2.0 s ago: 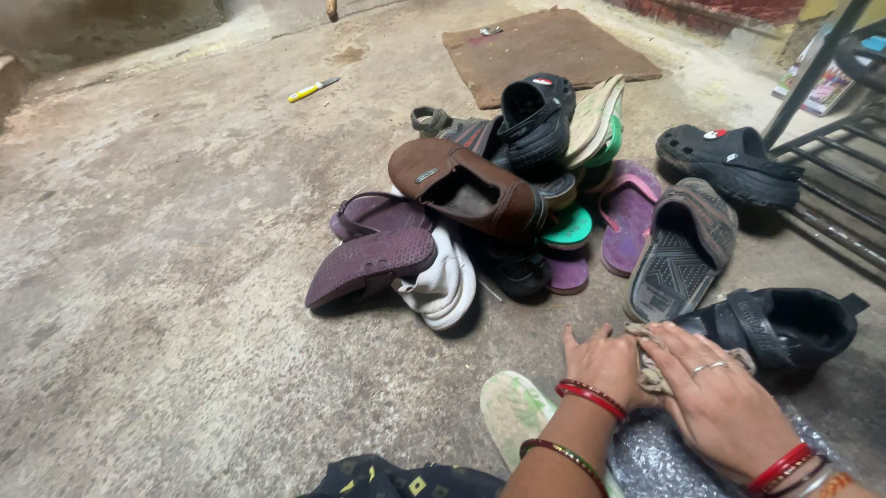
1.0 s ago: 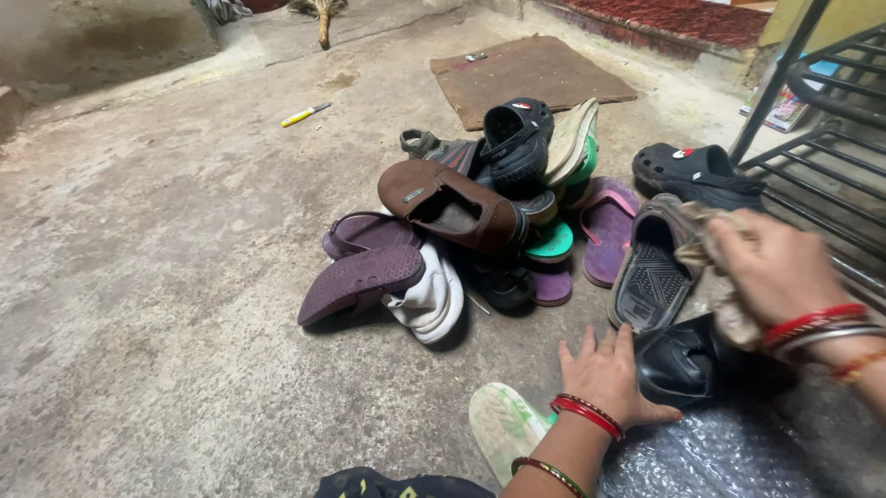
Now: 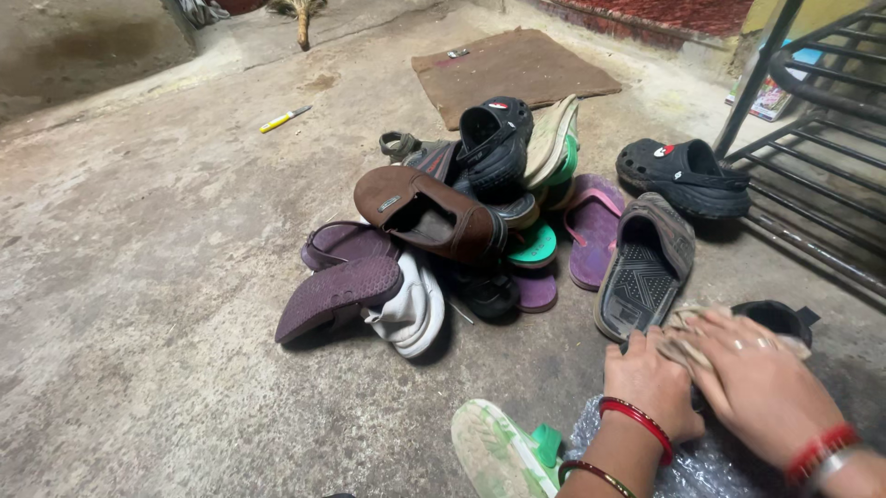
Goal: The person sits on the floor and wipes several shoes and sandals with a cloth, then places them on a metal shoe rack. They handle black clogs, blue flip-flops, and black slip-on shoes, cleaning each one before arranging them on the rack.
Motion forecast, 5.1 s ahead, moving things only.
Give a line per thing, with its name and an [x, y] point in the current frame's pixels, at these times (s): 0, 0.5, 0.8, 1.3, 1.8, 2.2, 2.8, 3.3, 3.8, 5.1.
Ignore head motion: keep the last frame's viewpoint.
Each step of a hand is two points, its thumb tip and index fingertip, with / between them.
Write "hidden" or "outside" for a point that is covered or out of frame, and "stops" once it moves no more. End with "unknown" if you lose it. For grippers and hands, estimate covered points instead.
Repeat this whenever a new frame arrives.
black velcro-strap shoe: [764, 324] [770, 318] [711, 378] [751, 327] [707, 376] [747, 327] [701, 341] [726, 357] [732, 357] [735, 376]
beige cleaning cloth: [687, 346] [690, 354] [672, 304] [707, 374] [704, 353] [720, 379] [748, 332] [722, 294] [817, 341] [673, 342]
left hand: [692, 424]/[674, 349] [691, 419]/[668, 331] [689, 418]/[662, 337] [693, 414]/[667, 331] [701, 416]/[663, 340] [697, 409]/[663, 331] [719, 397]/[661, 333] [718, 415]/[680, 345] [720, 412]/[673, 369] [722, 416]/[679, 365]
right hand: [700, 369]/[696, 335] [693, 363]/[683, 321] [673, 299]/[696, 321] [710, 396]/[694, 341] [669, 301]/[682, 313] [732, 368]/[728, 343] [757, 332]/[753, 318] [757, 272]/[738, 287] [851, 343]/[823, 337] [674, 348]/[674, 349]

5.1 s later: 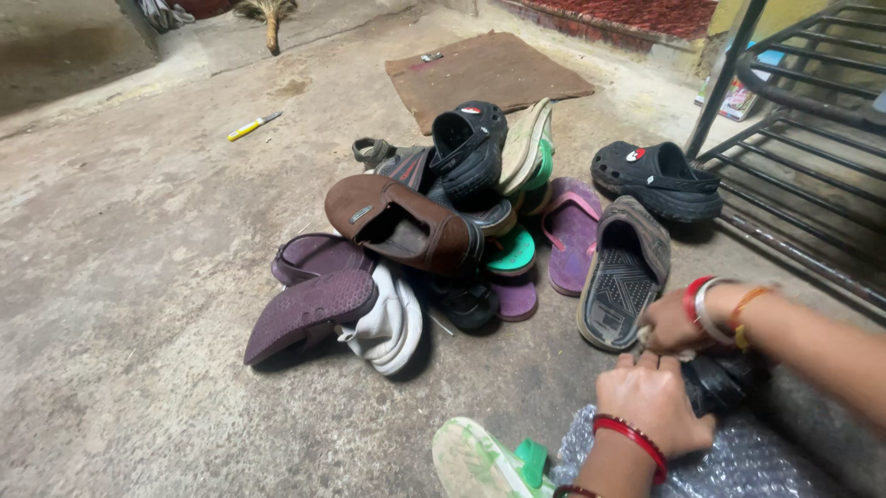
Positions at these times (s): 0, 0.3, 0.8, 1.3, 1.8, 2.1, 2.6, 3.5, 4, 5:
black velcro-strap shoe: [720, 379] [730, 362] [707, 339] [667, 338] [646, 347] [646, 334] [676, 320] [655, 348] [660, 349] [775, 308]
beige cleaning cloth: [656, 343] [727, 302] [755, 355] [757, 323] [664, 282] [667, 260] [646, 331] [679, 304] [731, 381] [755, 405]
left hand: [709, 422]/[663, 369] [713, 426]/[665, 368] [705, 398]/[668, 370] [667, 322]/[630, 347] [646, 321]/[616, 341] [643, 329]/[609, 344] [638, 339]/[604, 343] [649, 333]/[614, 344] [653, 345]/[623, 353] [690, 287]/[720, 222]
right hand: [657, 349]/[657, 349] [716, 283]/[711, 299] [783, 341]/[773, 348] [788, 299]/[781, 300] [686, 275]/[702, 259] [698, 247]/[693, 248] [646, 363]/[650, 324] [696, 316]/[710, 303] [749, 350]/[760, 333] [852, 284]/[788, 304]

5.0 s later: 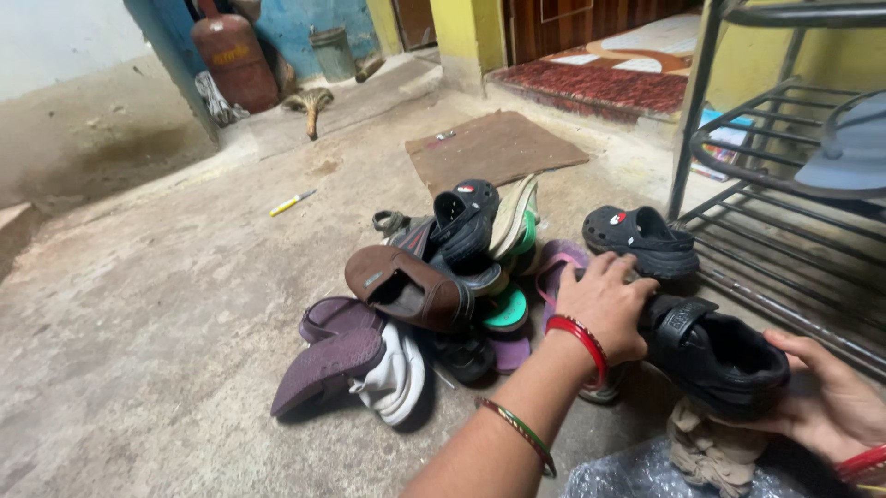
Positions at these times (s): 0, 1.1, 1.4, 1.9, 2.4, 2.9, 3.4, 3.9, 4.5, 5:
black velcro-strap shoe: [712, 357] [834, 204] [859, 178] outside hidden hidden outside outside hidden hidden
left hand: [633, 340]/[651, 285] [811, 319]/[799, 250] [833, 299]/[810, 235] outside outside outside outside outside outside [837, 331]/[809, 234]
right hand: [773, 335]/[735, 354] [851, 284]/[820, 266] [818, 296]/[842, 271] outside outside outside outside outside outside [816, 288]/[850, 266]

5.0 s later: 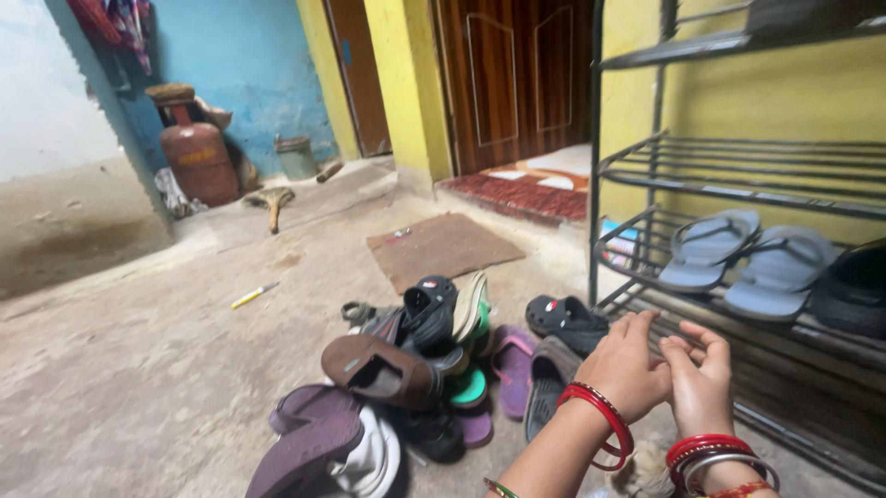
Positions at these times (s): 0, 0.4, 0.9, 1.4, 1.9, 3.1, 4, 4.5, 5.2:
beige cleaning cloth: [645, 470] [645, 470] [645, 470] [645, 470] [645, 470] [645, 470] [633, 481] [643, 418] [600, 451]
black clog with red-and-white charm: [568, 322] [568, 322] [568, 322] [568, 322] [568, 322] [587, 385] [593, 400] [606, 423] [612, 415]
left hand: [667, 365]/[649, 308] [592, 439]/[565, 393] [558, 439]/[533, 401] [544, 408]/[524, 373] [541, 442]/[514, 403] [587, 471]/[552, 417] [590, 463]/[585, 432] outside/[569, 429] outside/[581, 435]
right hand: [668, 342]/[685, 327] [595, 411]/[611, 393] [562, 419]/[571, 393] [535, 350]/[549, 332] [530, 366]/[545, 352] [572, 427]/[586, 385] [631, 468]/[638, 443] [653, 425]/[662, 400] [616, 461]/[610, 441]

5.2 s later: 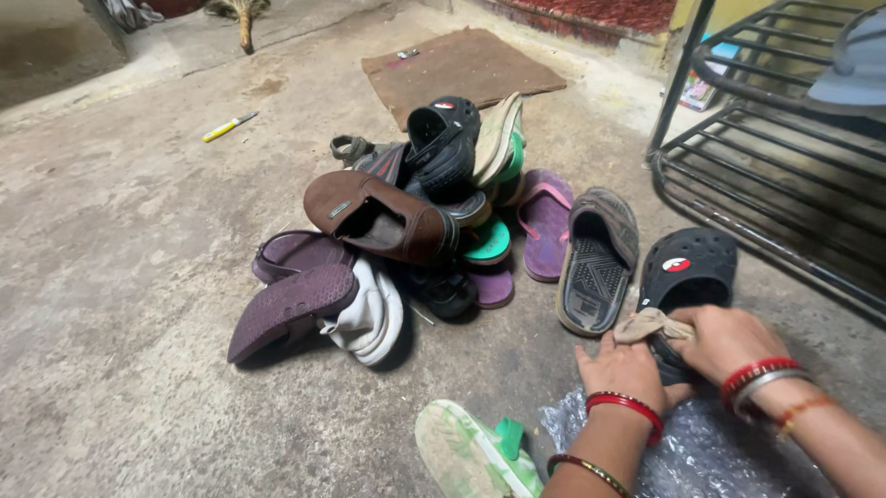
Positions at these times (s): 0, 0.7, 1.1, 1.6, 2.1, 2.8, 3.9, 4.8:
beige cleaning cloth: [655, 329] [717, 326] [726, 291] [642, 311] [685, 287] [658, 251] [666, 217] [667, 218]
black clog with red-and-white charm: [685, 290] [694, 289] [677, 274] [683, 264] [642, 287] [635, 297] [644, 286] [652, 286]
left hand: [694, 396]/[634, 310] [675, 393]/[663, 343] [680, 368]/[616, 303] [656, 359]/[612, 298] [640, 360]/[606, 322] [634, 365]/[602, 329] [642, 364]/[609, 328] [648, 363]/[619, 332]
right hand: [675, 342]/[669, 319] [722, 320]/[746, 328] [751, 277]/[768, 266] [668, 309]/[662, 287] [670, 212]/[675, 211] [673, 246]/[686, 237] [665, 217]/[683, 201] [674, 221]/[691, 205]

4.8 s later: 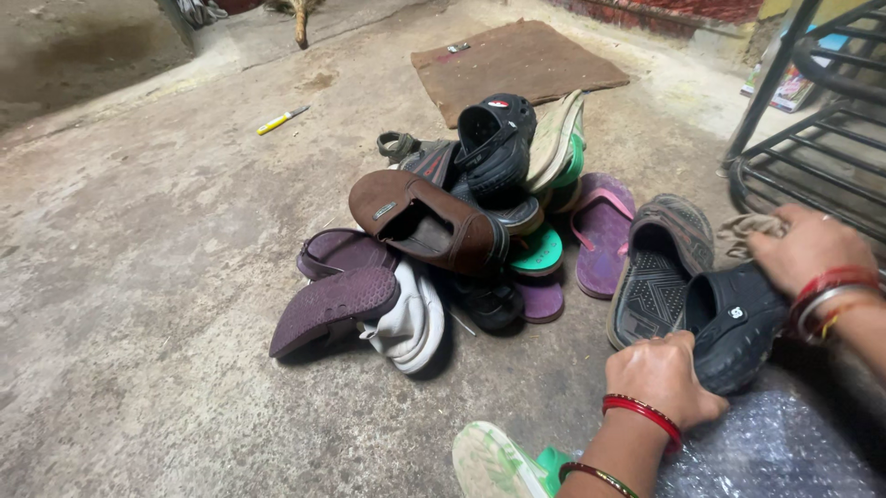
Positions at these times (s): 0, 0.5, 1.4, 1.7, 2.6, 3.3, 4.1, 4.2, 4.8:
beige cleaning cloth: [748, 232] [815, 241] outside outside outside [855, 387] [805, 375] [777, 402] [874, 333]
black clog with red-and-white charm: [737, 321] [755, 314] [813, 326] outside outside [831, 363] [772, 342] [752, 338] [768, 339]
left hand: [720, 406]/[685, 365] [710, 408]/[671, 362] [818, 433]/[733, 298] outside/[856, 291] outside/[838, 307] [850, 407]/[780, 295] [787, 371]/[719, 271] [767, 367]/[701, 267] [710, 349]/[718, 272]
right hand: [758, 238]/[781, 220] [792, 225]/[777, 239] outside outside outside [874, 298]/[834, 295] [849, 302]/[810, 316] [824, 315]/[786, 326] outside/[877, 267]

